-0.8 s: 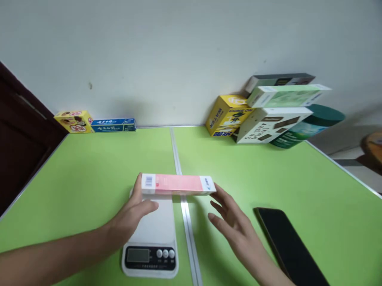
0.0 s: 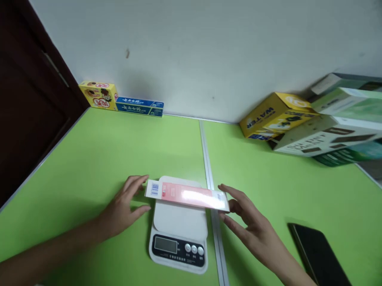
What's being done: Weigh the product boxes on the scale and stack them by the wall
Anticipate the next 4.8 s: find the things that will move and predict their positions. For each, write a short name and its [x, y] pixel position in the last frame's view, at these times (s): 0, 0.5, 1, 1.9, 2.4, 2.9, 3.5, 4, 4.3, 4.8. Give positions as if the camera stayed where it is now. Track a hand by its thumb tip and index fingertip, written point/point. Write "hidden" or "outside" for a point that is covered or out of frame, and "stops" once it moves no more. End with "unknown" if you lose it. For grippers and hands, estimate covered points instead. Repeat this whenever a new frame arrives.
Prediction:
pink toothpaste box: [187, 195] [160, 155] [141, 98] [135, 94] stops
light green toothpaste box: [355, 103] [355, 103] [355, 103] [355, 103] [355, 103] [355, 103] [375, 97] outside [247, 166] [186, 201]
left hand: [144, 204]/[147, 179] [133, 159]/[136, 146] [132, 123]/[135, 108] [132, 131]/[136, 121] [184, 240]/[185, 237] [276, 217]/[270, 206] [334, 104]/[339, 81] [337, 118]/[338, 104] [217, 164]/[209, 148] [149, 209]/[148, 185]
right hand: [224, 212]/[221, 189] [188, 166]/[188, 156] [156, 104]/[157, 96] [159, 120]/[158, 115] [199, 249]/[190, 234] [287, 204]/[272, 198] outside outside [347, 221]/[318, 175] [266, 246]/[240, 206]

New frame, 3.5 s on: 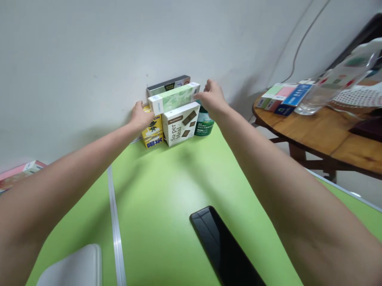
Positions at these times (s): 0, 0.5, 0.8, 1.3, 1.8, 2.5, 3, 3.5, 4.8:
light green toothpaste box: [175, 98] [162, 115] [98, 208] [77, 284] outside [10, 188] [19, 168] [15, 170] [15, 170]
left hand: [152, 116]/[146, 102] [140, 133]/[137, 123] [51, 237]/[60, 214] outside outside outside outside outside/[6, 220] [171, 137]/[171, 114]
right hand: [192, 96]/[195, 83] [180, 120]/[175, 108] [129, 237]/[132, 191] outside/[94, 264] outside/[91, 257] [19, 185]/[27, 174] [40, 166]/[42, 163] [36, 205]/[39, 204] [188, 132]/[182, 113]

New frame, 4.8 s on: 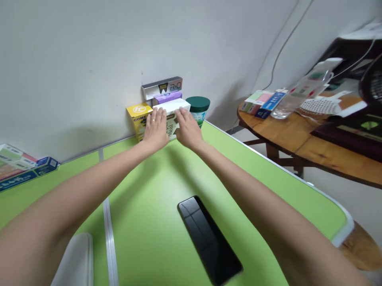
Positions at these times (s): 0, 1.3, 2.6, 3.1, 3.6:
white Super Meal box: [172, 118] [98, 244] outside [0, 188] [0, 190]
left hand: [163, 134]/[164, 112] outside outside outside outside
right hand: [179, 129]/[174, 112] outside/[51, 241] outside outside outside

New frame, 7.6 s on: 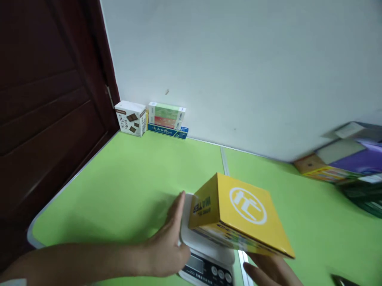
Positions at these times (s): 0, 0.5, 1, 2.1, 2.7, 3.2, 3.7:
yellow WATER box: [238, 216] [182, 157] [120, 132] stops
black and silver toothpaste box: [358, 131] [358, 131] [358, 131] [358, 131] [358, 131] [358, 131] outside
left hand: [185, 254]/[181, 196] [151, 184]/[148, 152] [112, 140]/[110, 132] [122, 143]/[111, 131] [234, 247]/[247, 250] [370, 177]/[372, 149] outside/[378, 127]

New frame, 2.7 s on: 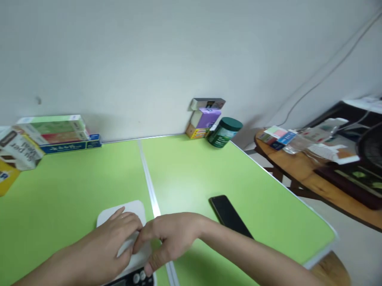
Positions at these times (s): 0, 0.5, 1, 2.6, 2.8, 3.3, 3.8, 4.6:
black and silver toothpaste box: [208, 103] [208, 103] [209, 102] [115, 187] [92, 172] [74, 155] [72, 154] [65, 152]
left hand: [133, 249]/[147, 240] [200, 134]/[198, 116] [203, 120]/[197, 102] [70, 237]/[64, 201] [61, 200]/[51, 180] [62, 172]/[43, 162] [63, 170]/[56, 156] [167, 269]/[179, 248]
right hand: [146, 274]/[132, 260] [218, 129]/[217, 118] [224, 108]/[222, 99] [134, 207]/[137, 183] [103, 185]/[110, 166] [80, 166]/[88, 150] [79, 164]/[88, 150] outside/[156, 231]

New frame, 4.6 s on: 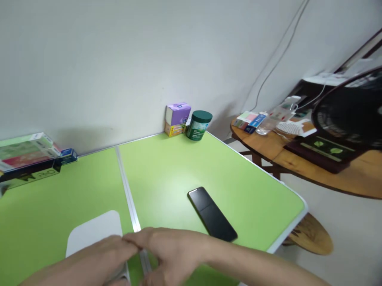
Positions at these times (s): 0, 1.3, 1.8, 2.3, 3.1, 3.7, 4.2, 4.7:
dark green lidded tub: [199, 126] [199, 126] [199, 126] [199, 134] [98, 229] [72, 251] [29, 200] outside
left hand: [128, 275]/[144, 251] [194, 175]/[200, 169] unknown
right hand: outside/[122, 238] [195, 178]/[196, 181] [207, 134]/[211, 126] [198, 147]/[200, 136] [93, 268]/[100, 225] unknown

